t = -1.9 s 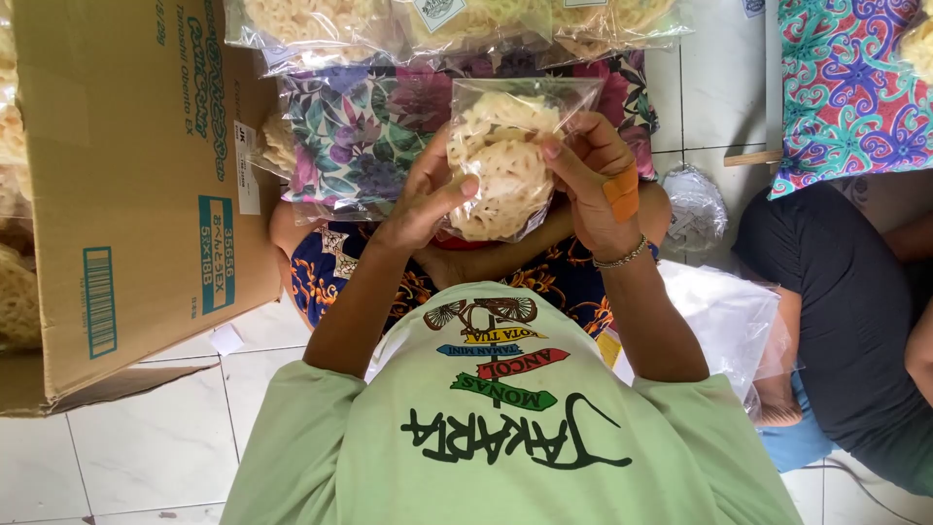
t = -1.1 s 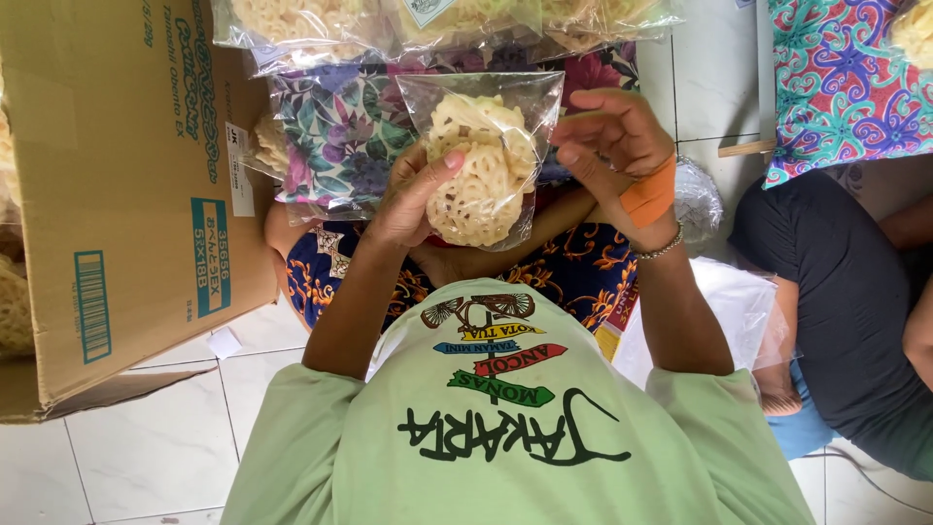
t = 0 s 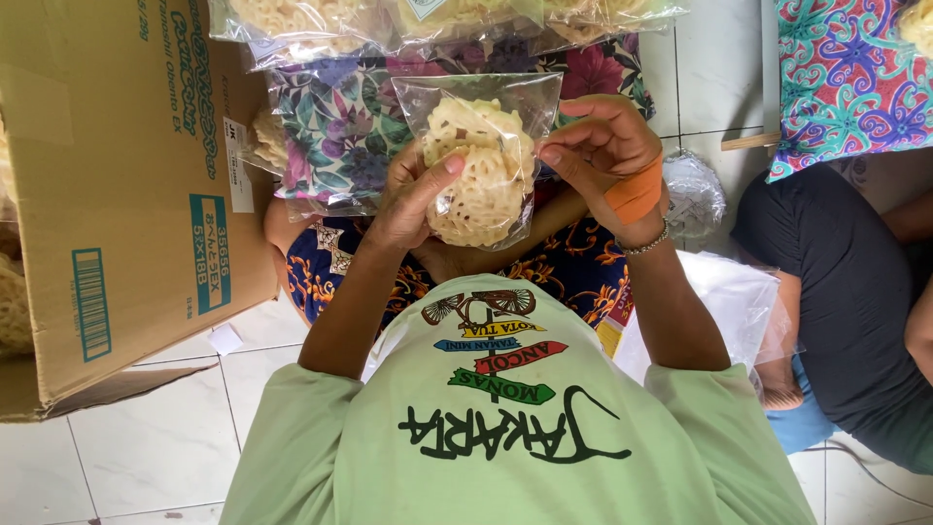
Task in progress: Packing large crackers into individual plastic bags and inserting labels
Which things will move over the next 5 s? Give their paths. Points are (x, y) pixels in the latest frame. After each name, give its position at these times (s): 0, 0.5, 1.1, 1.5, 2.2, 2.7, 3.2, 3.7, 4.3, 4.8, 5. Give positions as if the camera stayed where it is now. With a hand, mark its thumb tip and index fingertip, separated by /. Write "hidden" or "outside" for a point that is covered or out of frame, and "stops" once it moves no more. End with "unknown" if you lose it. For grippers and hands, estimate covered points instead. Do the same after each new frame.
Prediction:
small clear bag of crackers: (478, 165) (474, 167) (477, 169) (488, 196) (477, 174) (477, 173) (479, 176) (481, 163) (500, 180) (509, 194) (527, 194)
left hand: (452, 165)/(463, 143) (446, 165)/(458, 146) (452, 168)/(462, 140) (466, 197)/(484, 181) (451, 180)/(454, 156) (452, 179)/(454, 153) (457, 185)/(458, 150) (471, 188)/(459, 151) (487, 194)/(488, 151) (495, 230)/(503, 169) (506, 241)/(511, 201)
right hand: (545, 157)/(569, 110) (551, 158)/(581, 99) (544, 156)/(571, 114) (583, 112)/(594, 104) (536, 175)/(544, 140) (546, 162)/(554, 158) (546, 163)/(555, 158) (566, 161)/(567, 158) (564, 164)/(612, 98) (553, 165)/(565, 156) (602, 88)/(631, 85)

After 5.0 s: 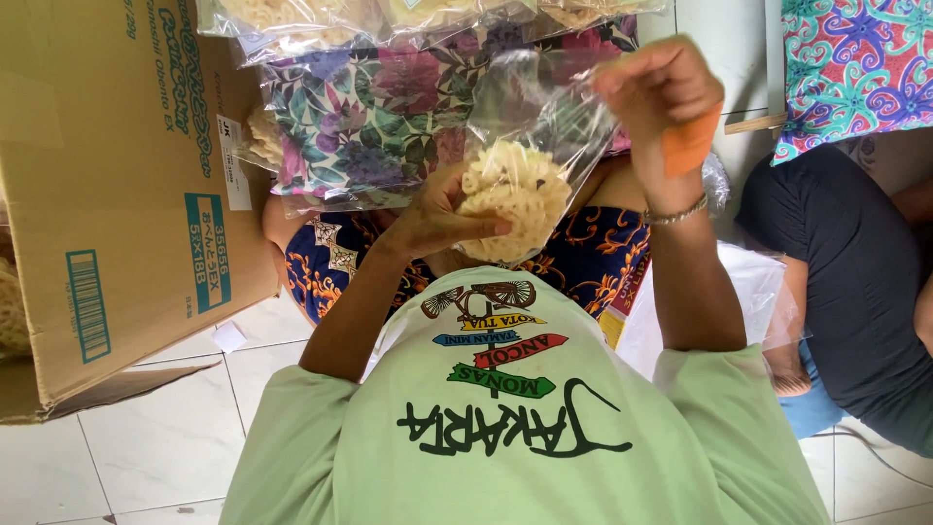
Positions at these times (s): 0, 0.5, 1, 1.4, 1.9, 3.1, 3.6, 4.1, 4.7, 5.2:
small clear bag of crackers: (520, 182) (478, 93) (472, 92) (469, 125) (473, 137) (475, 191) (473, 188) (475, 205) (479, 203) (445, 131)
left hand: (501, 231)/(505, 190) (493, 159)/(468, 104) (462, 138)/(462, 99) (460, 143)/(462, 101) (442, 120)/(468, 110) (431, 136)/(451, 98) (418, 137)/(443, 113) (418, 135)/(434, 124) (458, 157)/(438, 136) (521, 226)/(489, 194)
right hand: (597, 70)/(626, 66) (526, 144)/(528, 127) (532, 156)/(521, 131) (542, 138)/(523, 136) (521, 146)/(527, 161) (525, 134)/(523, 116) (531, 127)/(530, 103) (529, 131)/(523, 137) (508, 146)/(533, 143) (574, 157)/(525, 160)

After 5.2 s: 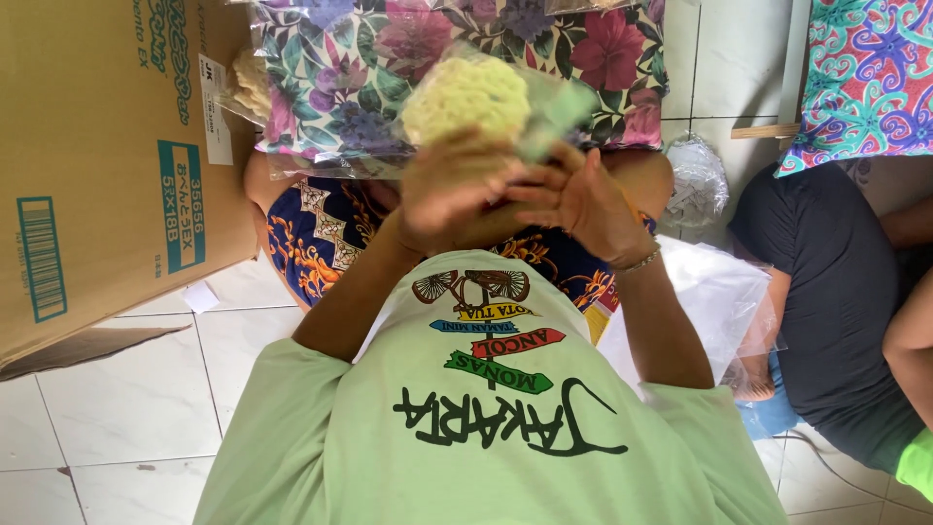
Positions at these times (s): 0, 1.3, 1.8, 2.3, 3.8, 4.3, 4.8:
small clear bag of crackers: (478, 106) (527, 186) (604, 131) (540, 135) (392, 62) stops
large clear plastic bag: (388, 90) (388, 90) (414, 89) (442, 116) (446, 104) (454, 105) (454, 105)
left hand: (541, 217)/(516, 181) (493, 158)/(483, 102) (461, 85)/(465, 72) (492, 110)/(500, 99) (427, 103)/(408, 52) outside outside
right hand: (599, 148)/(545, 146) (556, 198)/(568, 160) (637, 160)/(653, 123) (570, 150)/(575, 112) (497, 106)/(490, 68) (608, 113)/(611, 90) (600, 101)/(627, 54)

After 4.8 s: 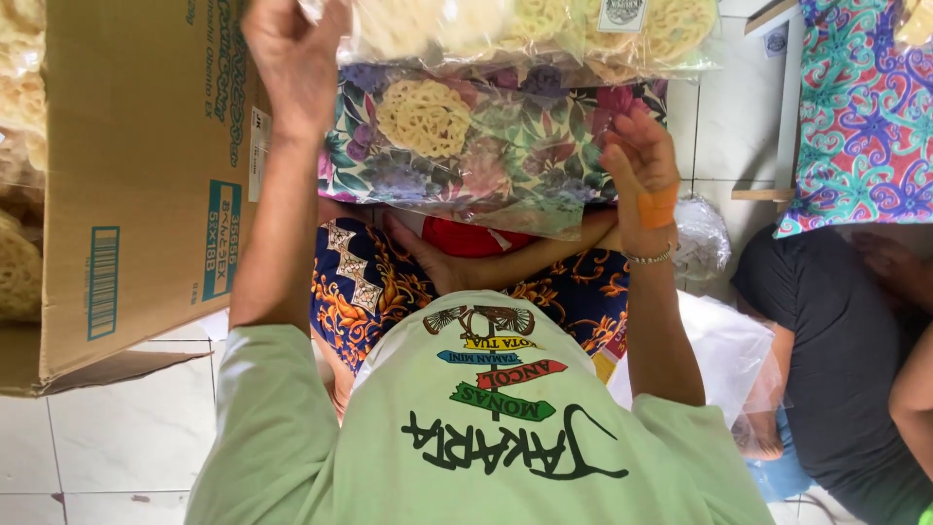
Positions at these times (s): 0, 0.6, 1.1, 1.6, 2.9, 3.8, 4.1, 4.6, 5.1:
small clear bag of crackers: (423, 20) (703, 137) (561, 180) (465, 181) (447, 172) (446, 172) (438, 182) stops
left hand: outside (471, 110)/(483, 71) (418, 148)/(402, 104) (432, 140)/(407, 101) (446, 143)/(425, 102) (450, 153)/(431, 104) (453, 154)/(431, 106) (449, 159)/(425, 107) (441, 162)/(414, 96)
right hand: (608, 156)/(632, 118) (710, 169)/(729, 157) (593, 188)/(593, 171) (518, 185)/(514, 167) (505, 140)/(468, 158) (490, 151)/(484, 137) (510, 160)/(497, 128) outside outside

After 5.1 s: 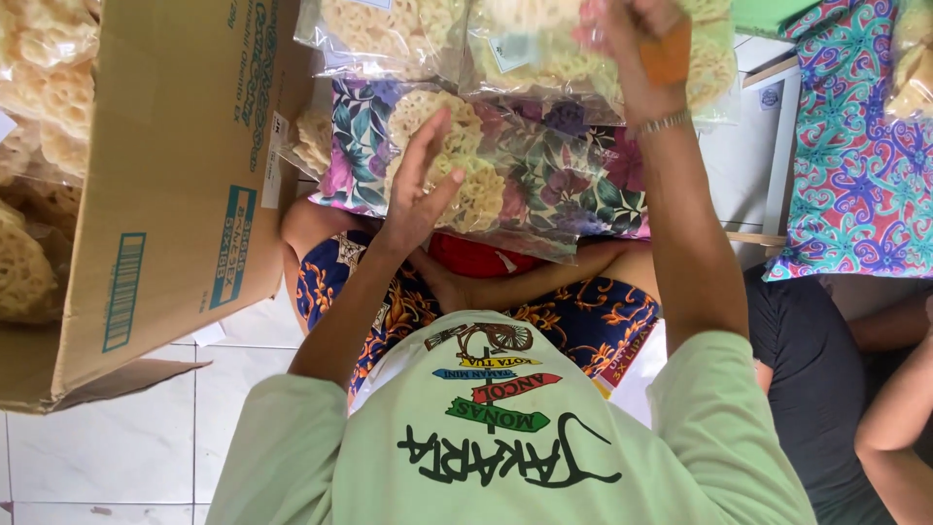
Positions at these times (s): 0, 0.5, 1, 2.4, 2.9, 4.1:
small clear bag of crackers: (536, 17) (518, 141) (526, 163) (568, 202) (550, 179) (637, 180)
large clear plastic bag: (493, 175) (493, 175) (493, 175) (496, 164) (493, 161) (506, 161)
left hand: (460, 174)/(440, 109) (487, 140)/(492, 123) (484, 138)/(498, 144) (451, 159)/(433, 116) (452, 155)/(429, 113) (553, 189)/(575, 169)
right hand: (600, 6)/outside (586, 130)/(557, 104) (555, 178)/(556, 126) (594, 203)/(588, 176) (580, 187)/(581, 167) (663, 201)/(669, 189)

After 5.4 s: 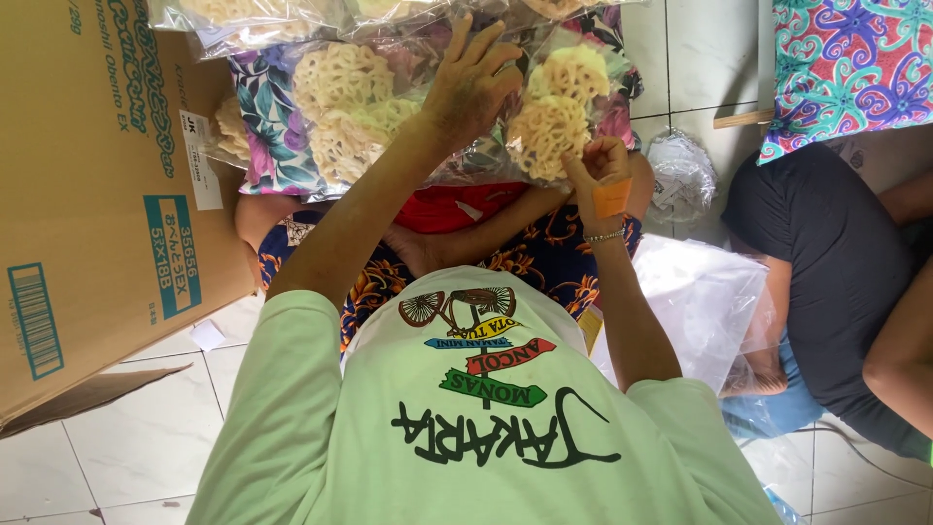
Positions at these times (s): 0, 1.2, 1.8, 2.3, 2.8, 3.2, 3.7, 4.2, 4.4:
small clear bag of crackers: (560, 114) (550, 125) (536, 135) (503, 136) (480, 116) (437, 118) (438, 93) hidden hidden
large clear plastic bag: (415, 114) (413, 118) (413, 122) (428, 124) (417, 116) (411, 121) (410, 113) (418, 93) (429, 136)
left hand: (508, 79)/(506, 84) (513, 82)/(493, 87) (487, 58)/(493, 59) (511, 54)/(515, 58) (372, 107)/(349, 66) (356, 122)/(316, 83) (460, 195)/(444, 133) (352, 176)/(330, 98) (357, 146)/(361, 71)
right hand: (567, 158)/(588, 150) (565, 163)/(583, 153) (553, 171)/(570, 161) (523, 151)/(535, 144) (505, 139)/(521, 136) (473, 151)/(471, 140) (477, 142)/(477, 134) (591, 82)/(615, 29) (515, 87)/(498, 31)

